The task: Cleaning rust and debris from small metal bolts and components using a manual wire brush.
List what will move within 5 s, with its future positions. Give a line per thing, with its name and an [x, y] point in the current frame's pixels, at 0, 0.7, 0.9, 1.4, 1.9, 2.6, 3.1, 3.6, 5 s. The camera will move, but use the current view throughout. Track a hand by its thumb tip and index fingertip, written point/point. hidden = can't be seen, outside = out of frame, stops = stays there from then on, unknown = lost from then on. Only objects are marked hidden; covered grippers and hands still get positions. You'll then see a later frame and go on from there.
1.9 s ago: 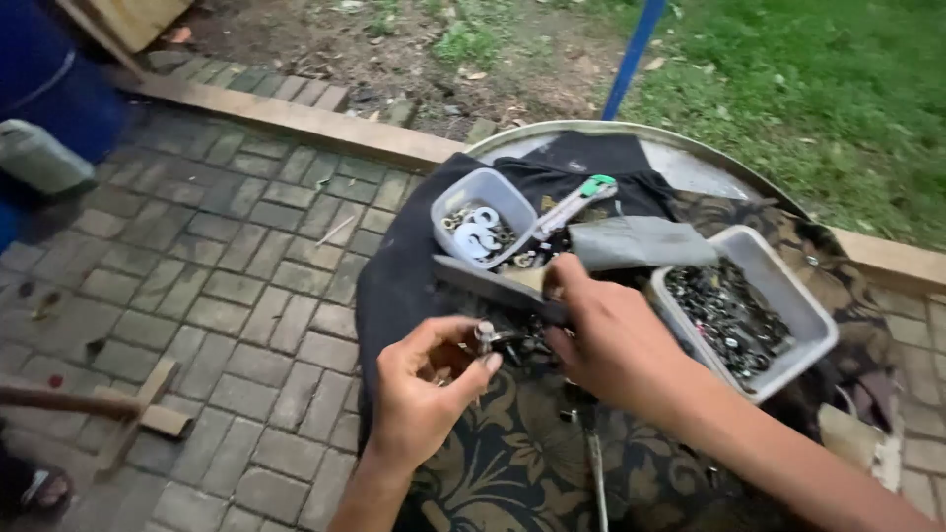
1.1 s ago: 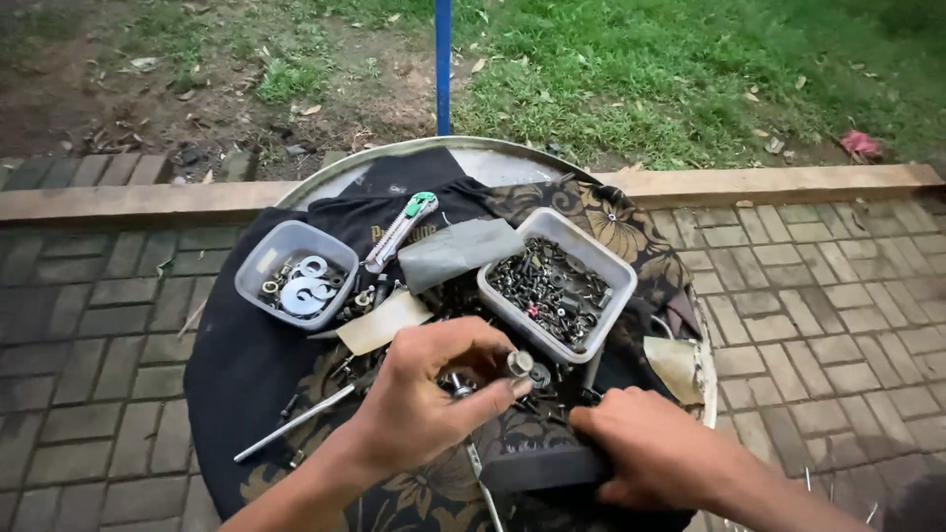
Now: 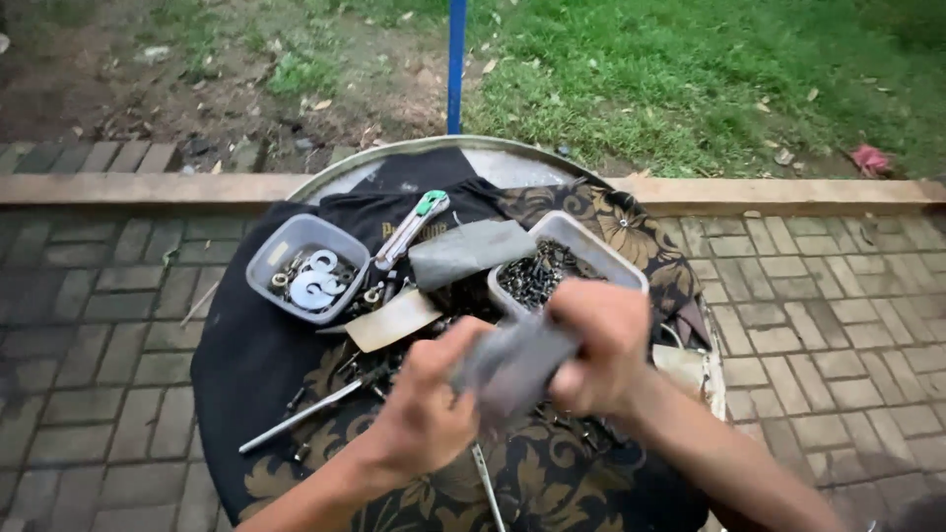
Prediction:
wire brush with dark wooden handle: [525, 362] [513, 327] [519, 354] [549, 316] [563, 291] [563, 331] [554, 308] [536, 428] [624, 379]
silver hex-head bolt: hidden hidden [477, 320] [485, 326] [498, 361] [502, 369] [500, 359] [502, 398] [496, 373]
left hand: [464, 388]/[501, 358] [483, 354]/[487, 358] [476, 342]/[480, 345] [489, 346]/[494, 350] [496, 372]/[508, 372] [491, 381]/[502, 365] [486, 371]/[494, 354] [488, 399]/[486, 398] [499, 382]/[491, 363]
right hand: [562, 391]/[561, 349] [548, 331]/[547, 308] [565, 372]/[562, 328] [586, 329]/[578, 303] [593, 282]/[596, 284] [596, 329]/[592, 305] [582, 299]/[599, 285] [556, 427]/[564, 372] [515, 376]/[562, 356]

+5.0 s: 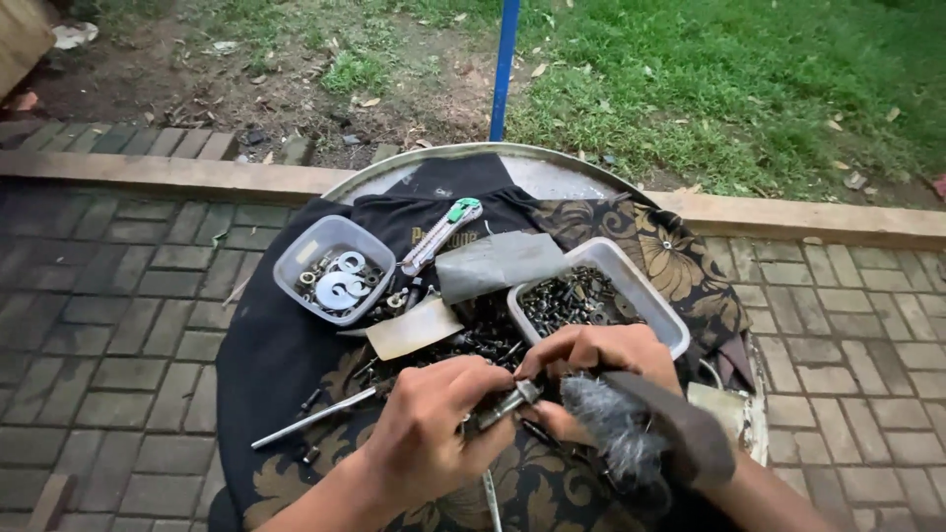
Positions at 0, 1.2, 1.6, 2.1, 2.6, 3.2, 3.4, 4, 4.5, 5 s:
wire brush with dark wooden handle: [650, 426] [570, 359] [581, 425] [574, 406] [573, 380] [562, 389] [573, 360] [589, 373] [611, 354] [571, 452]
silver hex-head bolt: [511, 400] [501, 377] [528, 411] [517, 408] [504, 394] [505, 407] [505, 392] [504, 406] [513, 403] [519, 442]
left hand: [514, 409]/[508, 388] [502, 392]/[499, 406] [525, 431]/[530, 428] [518, 412]/[515, 390] [489, 403]/[502, 374] [505, 418]/[511, 393] [501, 406]/[509, 388] [494, 422]/[518, 393] [506, 410]/[507, 384] [515, 454]/[511, 432]
right hand: [530, 408]/[584, 391] [621, 363]/[610, 328] [612, 368]/[593, 354] [616, 413]/[608, 365] [612, 370]/[613, 356] [595, 380]/[596, 370] [613, 354]/[617, 347] [634, 369]/[625, 352] [663, 336]/[627, 351] [604, 431]/[597, 412]

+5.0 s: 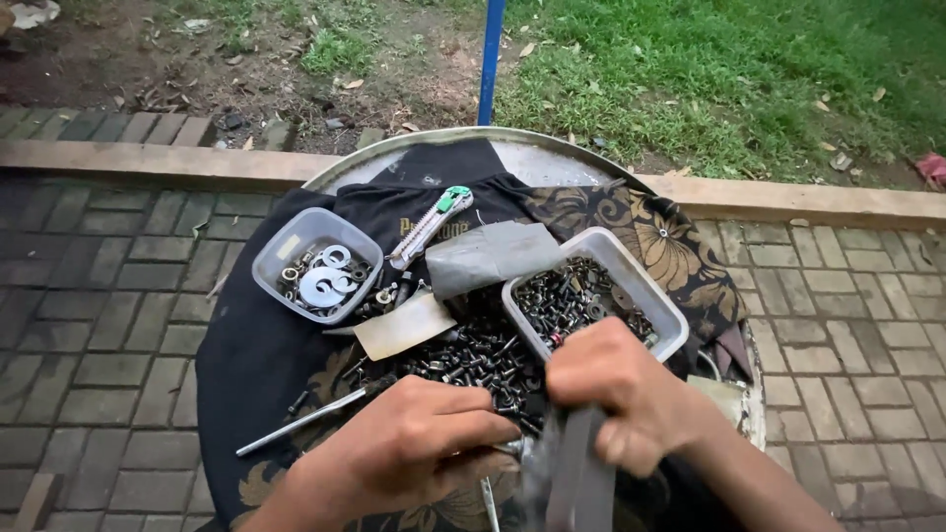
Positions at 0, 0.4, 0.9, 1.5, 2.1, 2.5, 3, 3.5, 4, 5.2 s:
wire brush with dark wooden handle: [573, 461] [562, 467] [561, 423] [647, 380] [645, 383] [558, 481] [606, 403] [575, 379] [582, 378] [589, 387]
silver hex-head bolt: [517, 448] [514, 463] [503, 448] [501, 403] [520, 400] [527, 413] [510, 411] [496, 390] [499, 391] [500, 399]
left hand: [513, 461]/[509, 437] [510, 464]/[507, 462] [508, 463]/[488, 448] [511, 397]/[502, 397] [514, 416]/[499, 440] [514, 434]/[516, 438] [494, 423]/[524, 392] [481, 405]/[490, 380] [486, 405]/[501, 390] [490, 414]/[499, 402]
right hand: [611, 445]/[599, 415] [581, 489]/[588, 423] [576, 413]/[612, 368] [519, 417]/[562, 390] [533, 431]/[583, 375] [624, 524]/[583, 421] [659, 420]/[633, 371] [609, 391]/[623, 362] [618, 396]/[624, 360] [627, 408]/[629, 360]

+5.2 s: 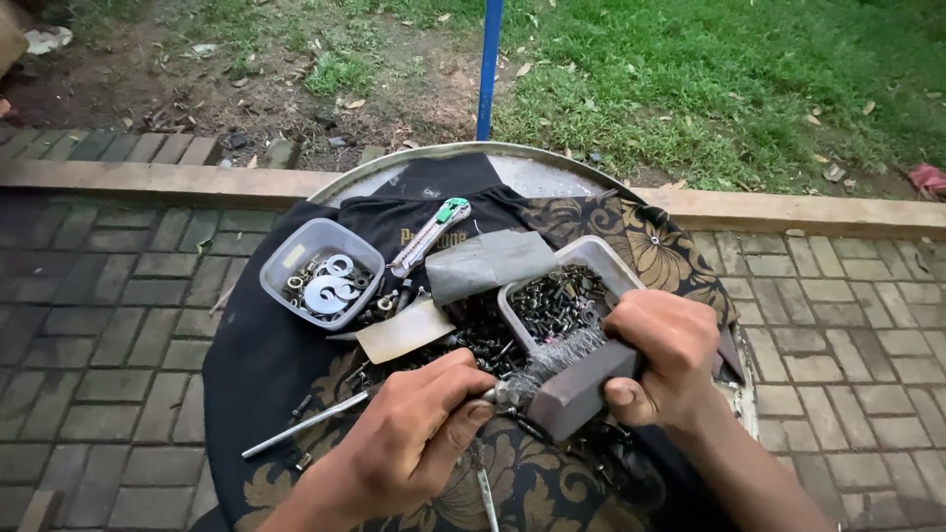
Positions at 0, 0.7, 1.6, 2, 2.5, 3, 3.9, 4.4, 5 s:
wire brush with dark wooden handle: [581, 381] [580, 373] [573, 370] [569, 376] [569, 373] [567, 372] [553, 392] [564, 384] [552, 378]
silver hex-head bolt: [497, 393] [500, 394] [494, 384] [494, 378] [496, 378] [492, 380] [477, 399] [489, 403] [481, 382]
left hand: [487, 407]/[495, 397] [491, 409]/[499, 406] [486, 398]/[488, 388] [488, 397]/[490, 381] [489, 396]/[495, 381] [484, 395]/[489, 378] [466, 402]/[483, 408] [482, 413]/[494, 416] [488, 400]/[489, 376]
right hand: [614, 397]/[619, 357] [609, 386]/[618, 354] [600, 383]/[624, 348] [591, 384]/[624, 354] [604, 375]/[609, 360] [601, 368]/[609, 364] [592, 396]/[600, 377] [600, 394]/[602, 364] [582, 388]/[606, 368]

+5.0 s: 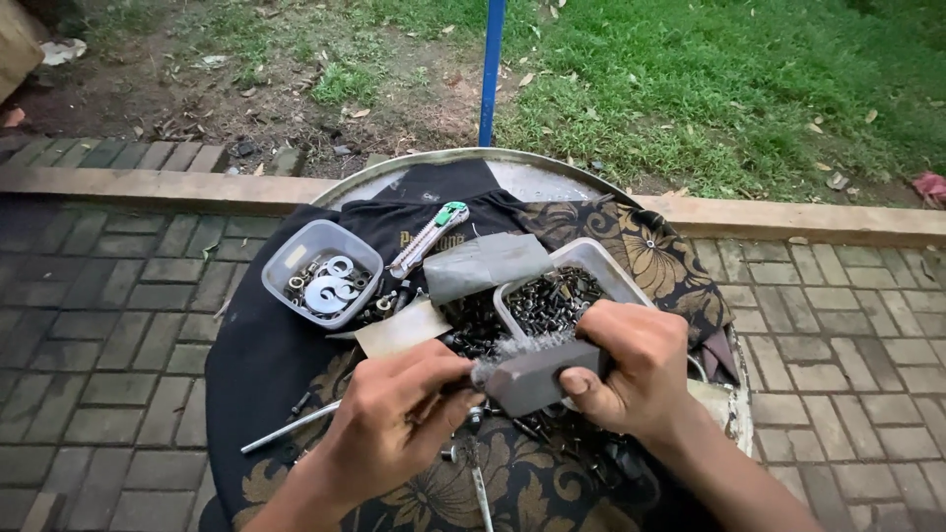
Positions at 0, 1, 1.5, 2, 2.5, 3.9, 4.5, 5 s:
wire brush with dark wooden handle: [542, 372] [556, 355] [556, 379] [547, 387] [544, 386] [542, 356] [553, 375] [579, 384]
silver hex-head bolt: [473, 377] [464, 362] [480, 384] [478, 385] [480, 386] [473, 376] [476, 381] [494, 399]
left hand: [480, 394]/[481, 371] [452, 380]/[465, 361] [468, 389]/[484, 397] [468, 396]/[480, 375] [474, 397]/[480, 372] [479, 395]/[469, 365] [477, 400]/[475, 371] [486, 408]/[504, 387]
right hand: [570, 380]/[597, 365] [582, 361]/[604, 356] [583, 401]/[610, 368] [579, 396]/[597, 382] [575, 387]/[597, 388] [570, 367]/[593, 364] [590, 390]/[602, 375] [616, 391]/[620, 364]

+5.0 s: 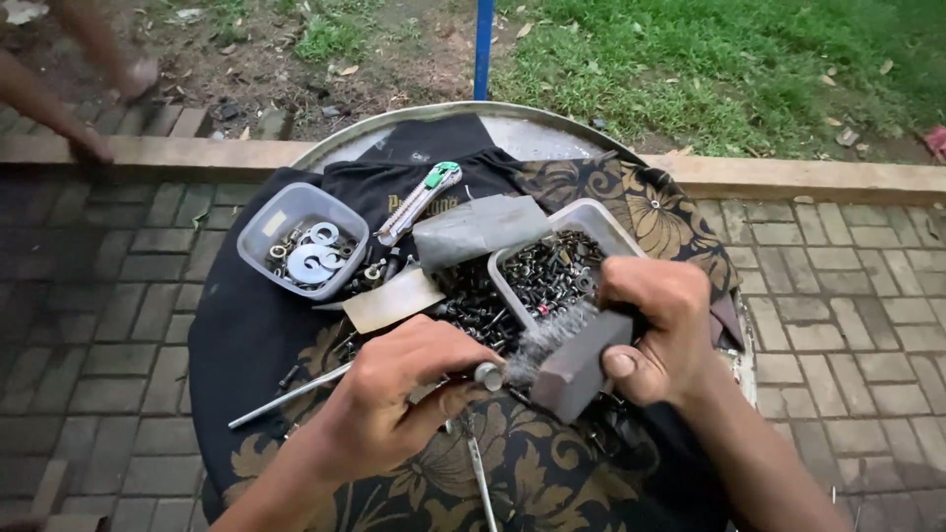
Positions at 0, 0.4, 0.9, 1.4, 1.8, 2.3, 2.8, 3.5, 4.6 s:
wire brush with dark wooden handle: [578, 359] [544, 355] [562, 379] [560, 375] [560, 377] [561, 412] [554, 392] [561, 396] [573, 383]
silver hex-head bolt: [486, 377] [486, 364] [504, 381] [503, 383] [508, 386] [509, 413] [507, 411] [505, 400] [513, 394]
left hand: [478, 386]/[497, 363] [485, 380]/[491, 352] [499, 392]/[499, 370] [499, 393]/[499, 373] [499, 394]/[502, 372] [496, 423]/[505, 409] [496, 426]/[495, 409] [497, 415]/[496, 389] [506, 412]/[502, 388]
right hand: [618, 368]/[622, 336] [576, 335]/[551, 315] [591, 347]/[580, 352] [577, 333]/[575, 343] [574, 333]/[574, 341] [571, 378]/[579, 372] [570, 349]/[581, 357] [588, 375]/[581, 364] [605, 364]/[590, 347]

